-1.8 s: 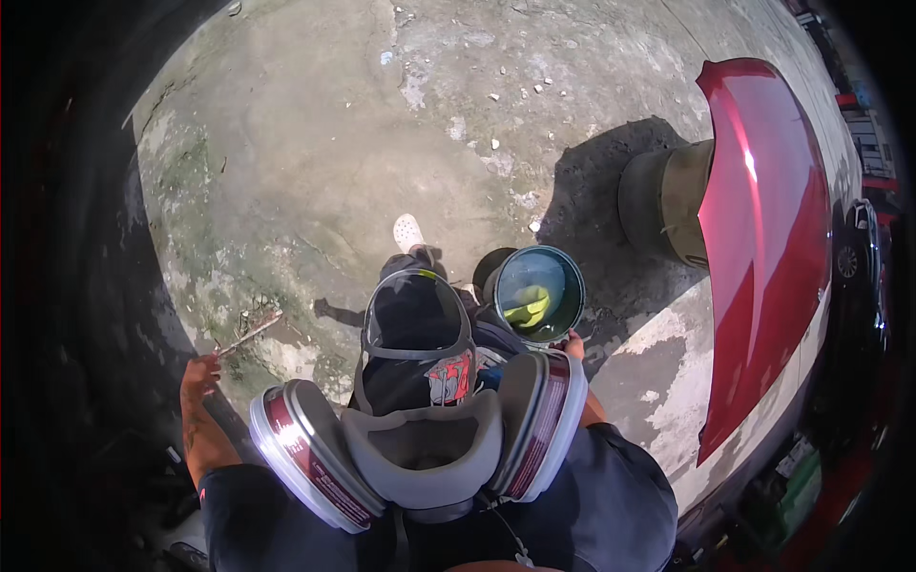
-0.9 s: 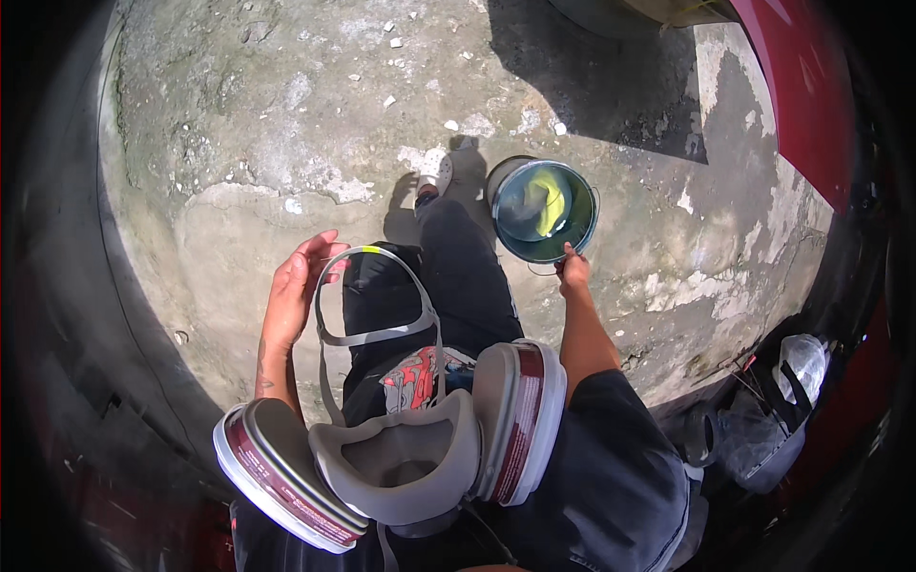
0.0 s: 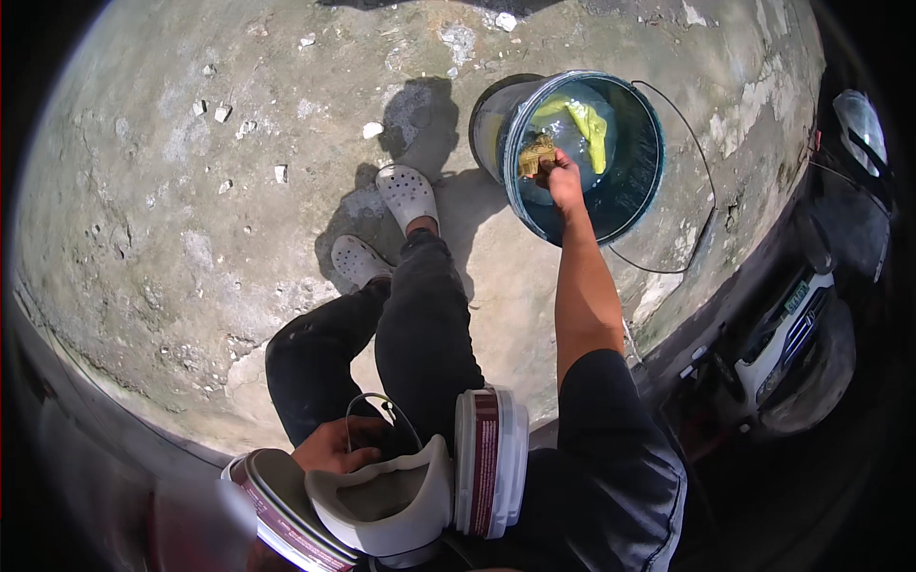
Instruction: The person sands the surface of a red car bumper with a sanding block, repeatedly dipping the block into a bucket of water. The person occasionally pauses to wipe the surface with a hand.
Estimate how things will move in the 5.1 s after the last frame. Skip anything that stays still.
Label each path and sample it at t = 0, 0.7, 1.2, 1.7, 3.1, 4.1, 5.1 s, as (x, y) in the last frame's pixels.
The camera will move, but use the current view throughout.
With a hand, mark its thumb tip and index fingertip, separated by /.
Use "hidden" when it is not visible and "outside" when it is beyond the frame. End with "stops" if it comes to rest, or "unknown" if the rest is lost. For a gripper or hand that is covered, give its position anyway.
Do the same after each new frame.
gray-blue sandpaper sheet: (538, 159) (595, 166) (583, 160) (553, 139) hidden hidden hidden
left hand: (375, 455)/(381, 428) (534, 112)/(524, 126) (575, 146)/(587, 86) (537, 119)/(545, 67) (142, 443)/(143, 428) unknown
right hand: (539, 160)/(535, 153) (602, 200)/(597, 188) (615, 197)/(645, 170) (572, 145)/(578, 134) unknown

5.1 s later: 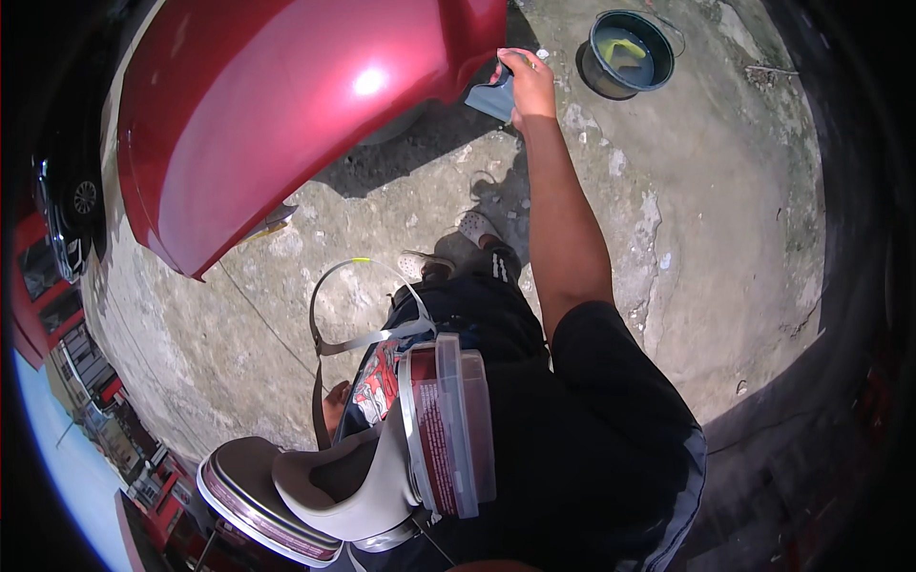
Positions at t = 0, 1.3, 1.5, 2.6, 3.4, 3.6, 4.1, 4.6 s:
gray-blue sandpaper sheet: (491, 96) (445, 141) (436, 144) (461, 117) (468, 109) (480, 96) (482, 91) (468, 116)
left hand: (350, 388)/(345, 384) (339, 376)/(334, 373) stops
right hand: (499, 51)/(499, 51) (452, 96)/(452, 99) (445, 99)/(448, 102) (468, 72)/(469, 74) (480, 58)/(481, 61) (493, 47)/(494, 51) (489, 45)/(498, 48) (470, 63)/(477, 68)

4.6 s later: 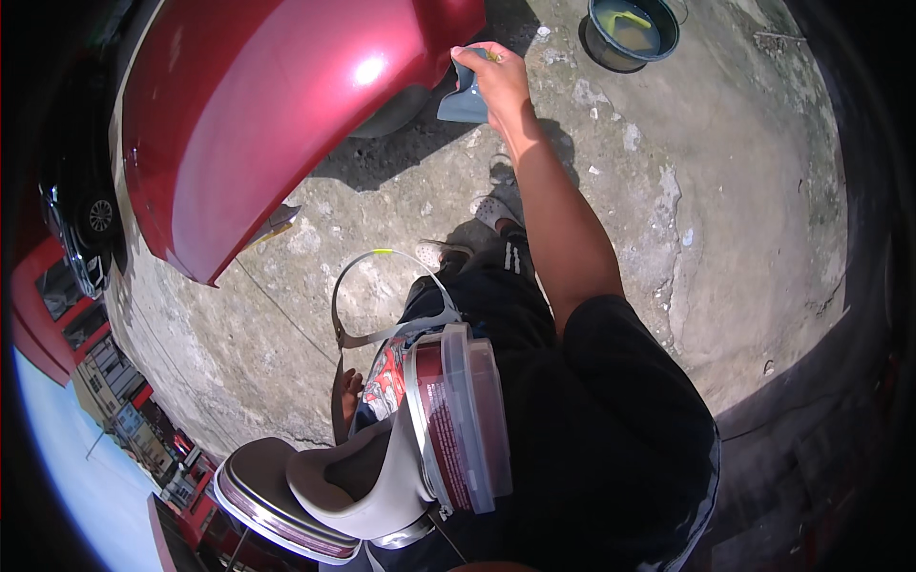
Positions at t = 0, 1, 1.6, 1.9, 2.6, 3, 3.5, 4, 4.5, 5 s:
gray-blue sandpaper sheet: (462, 100) (449, 121) (436, 136) (448, 125) (464, 90) (456, 109) (440, 147) (422, 129) (414, 125) (406, 126)
right hand: (457, 45)/(466, 49) (444, 78)/(450, 80) (432, 87)/(443, 92) (440, 76)/(446, 79) (463, 40)/(471, 42) (450, 58)/(455, 60) (431, 106)/(437, 108) (445, 80)/(449, 83) (443, 76)/(447, 82) (425, 73)/(431, 83)

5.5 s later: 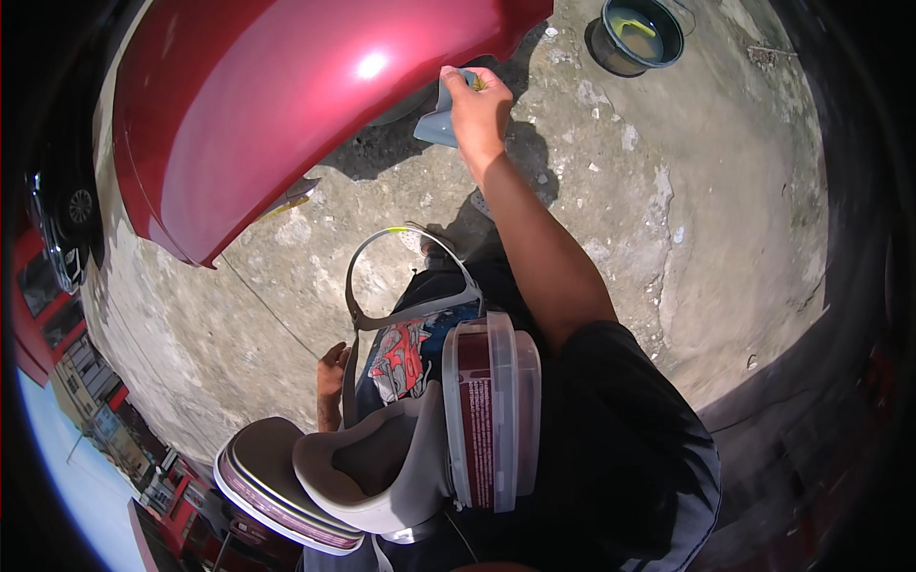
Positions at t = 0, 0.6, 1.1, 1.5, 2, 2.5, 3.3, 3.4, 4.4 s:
gray-blue sandpaper sheet: (438, 120) (420, 135) (387, 156) (363, 168) (334, 185) (308, 216) (297, 217) (316, 199) (336, 181)
left hand: (348, 349)/(342, 344) (353, 350)/(349, 345) (337, 352)/(334, 347) (318, 348)/(316, 344) (310, 353)/(311, 349) stops
right hand: (456, 64)/(463, 73) (424, 82)/(431, 88) (385, 108)/(392, 117) (361, 123)/(371, 129) (332, 145)/(344, 151) (301, 176)/(314, 177) (291, 176)/(304, 178) (313, 158)/(324, 161) (340, 137)/(349, 140)

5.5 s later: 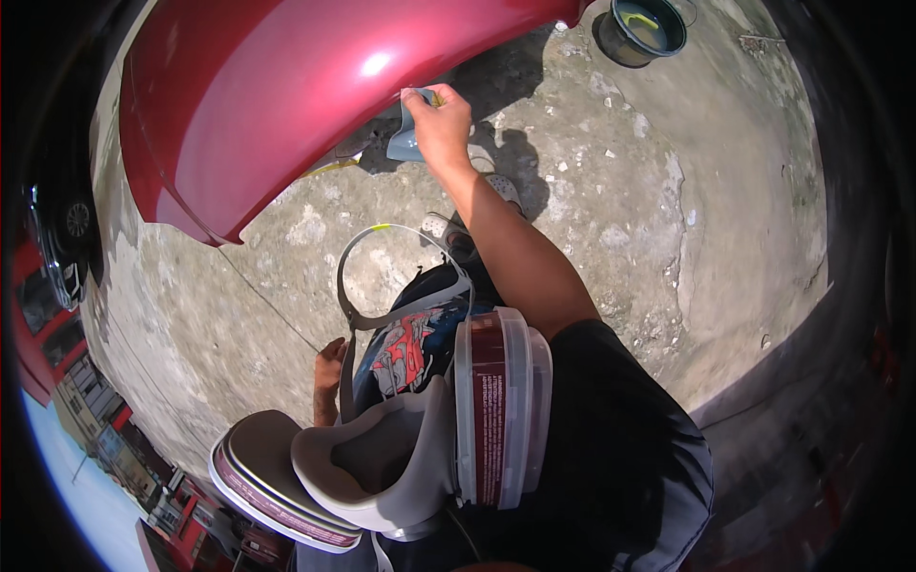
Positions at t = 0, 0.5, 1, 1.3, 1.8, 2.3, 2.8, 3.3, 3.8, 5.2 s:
gray-blue sandpaper sheet: (405, 137) (453, 105) (508, 60) (513, 58) (511, 57) (505, 62) (534, 63) (554, 47) (598, 47) (564, 47)
left hand: (345, 344)/(342, 341) (350, 341)/(343, 333) (349, 340)/(342, 332) (349, 333)/(341, 327) (350, 327)/(343, 323) (348, 326)/(340, 322) (350, 328)/(342, 324) (350, 327)/(342, 324) (353, 272)/(342, 255) (377, 311)/(369, 303)
right hand: (410, 83)/(418, 90) (460, 53)/(466, 58) (533, 20)/(535, 29) (538, 20)/(542, 28) (550, 23)/(552, 31) (532, 18)/(538, 28) (557, 23)/(558, 30) (567, 8)/(568, 12) (625, 28)/(619, 27) (565, 6)/(567, 11)

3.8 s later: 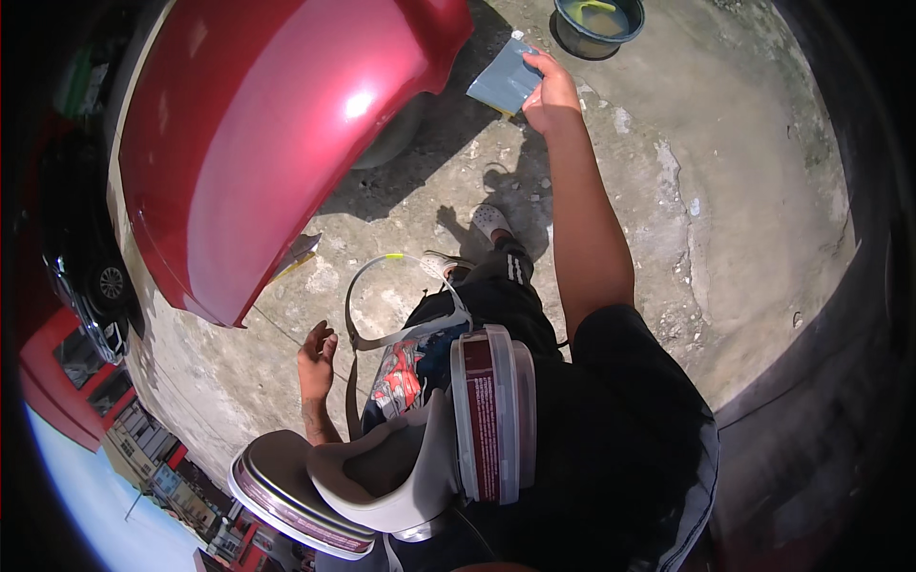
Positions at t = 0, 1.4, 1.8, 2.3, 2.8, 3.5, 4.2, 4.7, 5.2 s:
gray-blue sandpaper sheet: (505, 79) (469, 92) (446, 126) (469, 85) (481, 78) (428, 134) (446, 118) (404, 160) (372, 198)
left hand: (332, 337)/(324, 322) (370, 358)/(365, 350) (372, 353)/(365, 345) (372, 365)/(365, 358) (370, 366)/(364, 359) (377, 359)/(371, 353) (380, 368)/(374, 363) (383, 364)/(378, 360) (389, 374)/(385, 369)
right hand: (529, 46)/(525, 46) (455, 48)/(464, 50) (439, 77)/(449, 80) (461, 39)/(475, 40) (478, 35)/(488, 36) (429, 83)/(446, 84) (453, 71)/(466, 74) (400, 106)/(412, 108) (355, 154)/(368, 152)

